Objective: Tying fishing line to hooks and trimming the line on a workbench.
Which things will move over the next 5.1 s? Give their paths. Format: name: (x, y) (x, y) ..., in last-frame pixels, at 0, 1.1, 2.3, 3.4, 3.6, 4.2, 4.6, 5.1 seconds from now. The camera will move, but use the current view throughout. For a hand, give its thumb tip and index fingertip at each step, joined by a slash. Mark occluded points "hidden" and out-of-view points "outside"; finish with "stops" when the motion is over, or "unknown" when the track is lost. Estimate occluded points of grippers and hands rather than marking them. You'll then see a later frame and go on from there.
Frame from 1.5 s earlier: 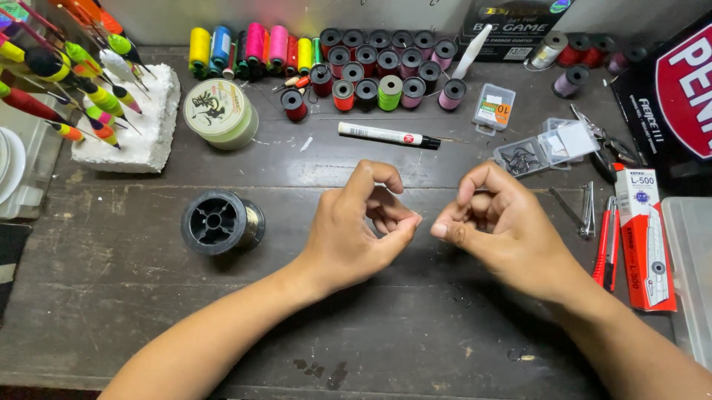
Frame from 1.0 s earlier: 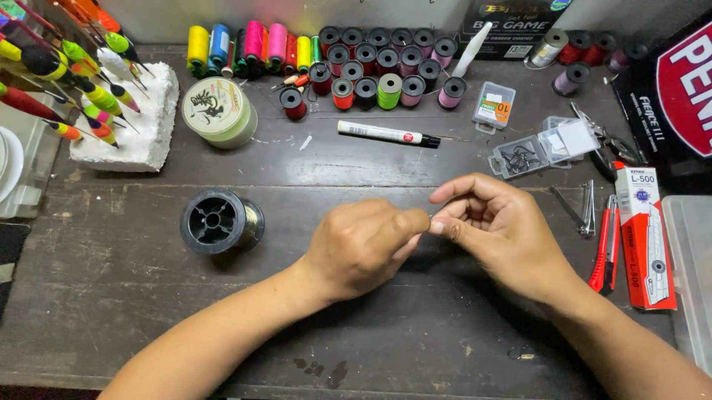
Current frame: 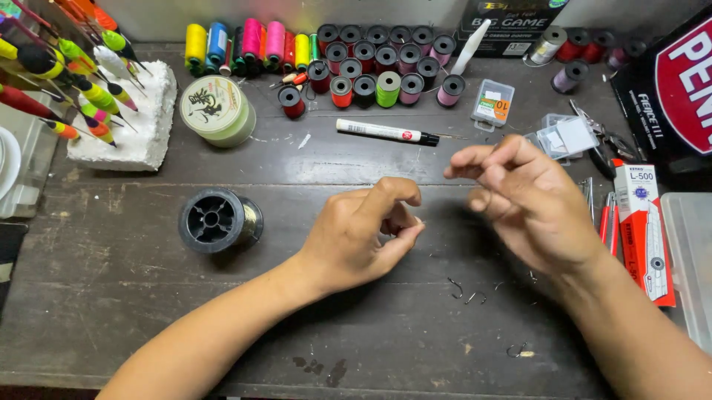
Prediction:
thin clear fishing line: (434, 209) (437, 203) (420, 226) (425, 236) (423, 230) (432, 209) (431, 209) (442, 206)
left hand: (415, 225)/(411, 205) (407, 232)/(392, 193) (411, 231)/(398, 195) (415, 231)/(435, 219) (414, 232)/(428, 215) (410, 226)/(397, 193) (404, 224)/(391, 188) (409, 217)/(406, 184)
right hand: (483, 174)/(491, 175) (478, 156)/(483, 159) (425, 225)/(442, 213) (414, 245)/(412, 230) (419, 237)/(423, 226) (489, 157)/(494, 164) (509, 155)/(514, 161) (489, 188)/(503, 180)

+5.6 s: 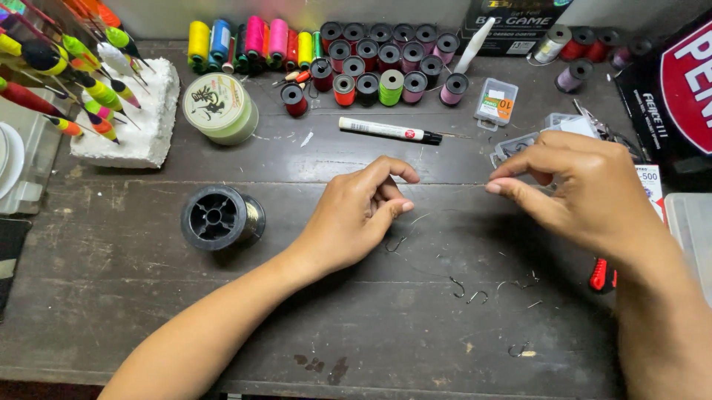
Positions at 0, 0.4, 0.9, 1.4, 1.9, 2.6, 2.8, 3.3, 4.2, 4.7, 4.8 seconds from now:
thin clear fishing line: (445, 200) (429, 212) (422, 213) (421, 209) (432, 209) (425, 205) (421, 177) (447, 189) (464, 188) (440, 211) (435, 209)
black curved fishing hook: (457, 288) (457, 288) (457, 288) (457, 288) (457, 288) hidden hidden hidden (511, 263) hidden hidden
black curved fishing hook: (477, 296) (477, 296) (477, 296) (477, 296) (477, 296) (505, 289) (515, 286) (537, 281) (533, 282) hidden hidden
left hand: (405, 203)/(412, 183) (405, 200)/(422, 186) (399, 202)/(413, 210) (388, 205)/(413, 211) (420, 207)/(426, 216) (418, 190)/(430, 187) (407, 174)/(419, 170) (412, 189)/(414, 192) (370, 199)/(385, 199) (433, 211)/(436, 212) (432, 209)/(433, 211)
right hand: (492, 186)/(498, 182) (577, 161)/(566, 174) (616, 107)/(595, 133) (617, 97)/(616, 133) (586, 84)/(580, 107) (419, 252)/(395, 223) (423, 226)/(415, 204) (478, 185)/(477, 198) (551, 178)/(552, 176) (446, 208)/(444, 211) (441, 209)/(440, 210)

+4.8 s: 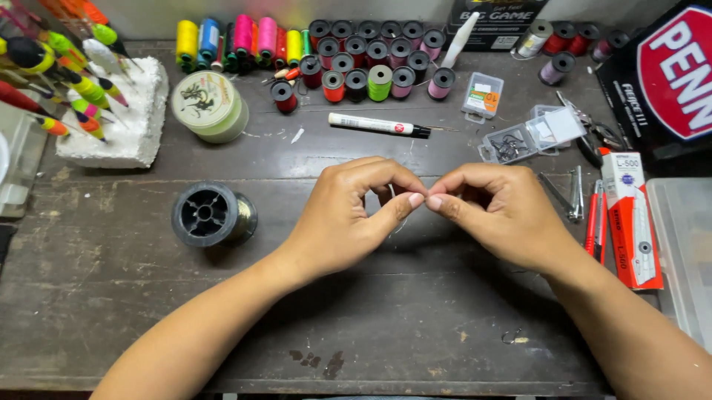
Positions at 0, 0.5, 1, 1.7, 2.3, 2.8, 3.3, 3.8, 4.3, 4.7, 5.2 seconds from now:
thin clear fishing line: (426, 198) (421, 159) (433, 174) (439, 190) (427, 198) (424, 196) (436, 204) (426, 198) (423, 193) (422, 205) (426, 206)
left hand: (423, 196)/(424, 198) (358, 138)/(358, 140) (388, 174)/(385, 164) (370, 215)/(399, 217) (421, 200)/(422, 204) (414, 195)/(418, 194) (432, 212)/(434, 190) (411, 204)/(420, 198) (414, 193)/(416, 196) (414, 194)/(417, 196) (417, 198)/(420, 197)
right hand: (432, 199)/(431, 200) (470, 163)/(471, 169) (477, 174)/(477, 176) (468, 173)/(470, 179) (429, 195)/(430, 198) (428, 189)/(419, 197) (429, 196)/(425, 203) (430, 193)/(425, 192) (426, 193)/(426, 183) (431, 214)/(429, 210) (433, 212)/(428, 211)

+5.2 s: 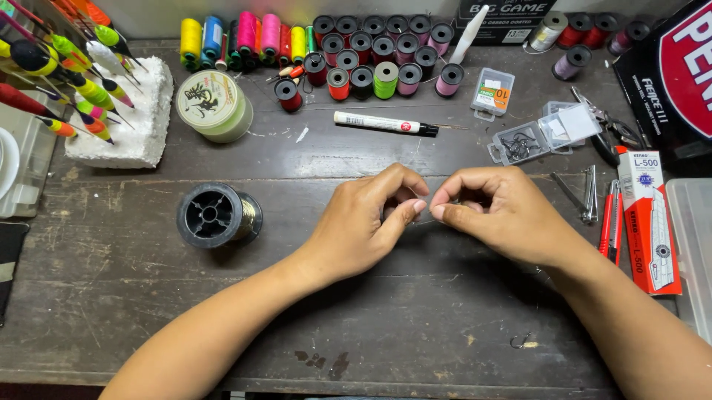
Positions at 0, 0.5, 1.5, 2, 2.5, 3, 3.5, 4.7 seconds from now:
thin clear fishing line: (428, 209) (430, 214) (435, 207) (438, 199) (425, 188) (423, 195) (428, 203) (421, 203)
left hand: (418, 201)/(422, 200) (426, 223)/(425, 205) (420, 208)/(431, 205) (418, 205)/(431, 204) (415, 191)/(421, 192) (416, 187)/(419, 191) (420, 195)/(428, 193) (414, 186)/(421, 185)
right hand: (436, 215)/(431, 213) (436, 211)/(432, 212) (441, 208)/(434, 208) (439, 187)/(431, 187) (442, 183)/(428, 170) (427, 198)/(427, 190) (436, 204)/(432, 201) (428, 203)/(423, 203)

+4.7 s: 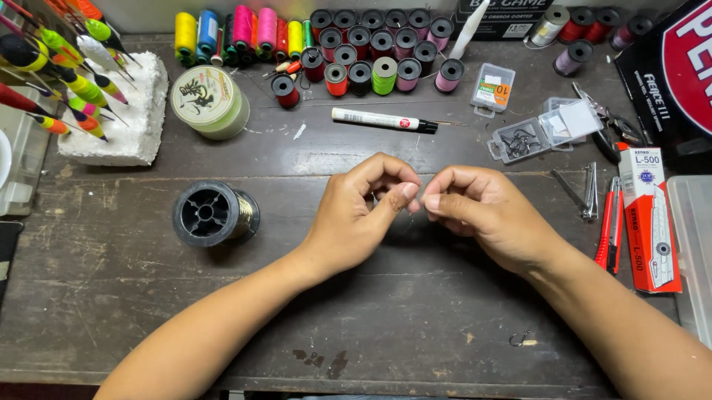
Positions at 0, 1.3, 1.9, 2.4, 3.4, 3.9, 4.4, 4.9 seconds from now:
left hand: (413, 184)/(420, 183) (417, 198)/(427, 194) (413, 191)/(412, 197) (408, 188)/(415, 192) (410, 191)/(419, 190) (408, 190)/(410, 195) (408, 193)/(423, 192) (409, 197)/(419, 188)
right hand: (427, 201)/(422, 201) (437, 200)/(432, 202) (423, 193)/(419, 178) (423, 204)/(418, 204) (430, 196)/(426, 189) (423, 191)/(422, 190) (431, 193)/(426, 199) (431, 191)/(426, 201)

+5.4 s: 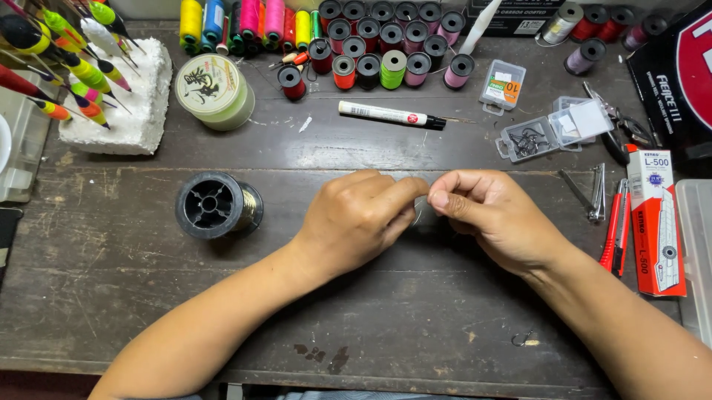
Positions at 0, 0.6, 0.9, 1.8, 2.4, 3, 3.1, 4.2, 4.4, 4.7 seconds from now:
thin clear fishing line: (426, 198) (427, 194) (425, 194) (431, 192) (428, 189) (435, 187) (444, 175) (436, 183) stops
small dark fishing hook: hidden hidden hidden hidden hidden (431, 232) (425, 230) (444, 201) (442, 204) (435, 207)
left hand: (408, 196)/(419, 194) (411, 190)/(423, 186) (417, 191)/(425, 188) (415, 185)/(428, 191) (410, 178)/(422, 181) (409, 186)/(423, 194) (406, 187)/(421, 196) (412, 181)/(421, 192) stops
right hand: (434, 196)/(431, 204) (435, 190)/(430, 191) (428, 192)/(429, 177) (442, 185)/(435, 194) (445, 184)/(428, 186) (444, 182)/(445, 175) (470, 156)/(469, 151) (457, 168)/(456, 168) (454, 176)/(452, 174) (459, 180)/(459, 170)

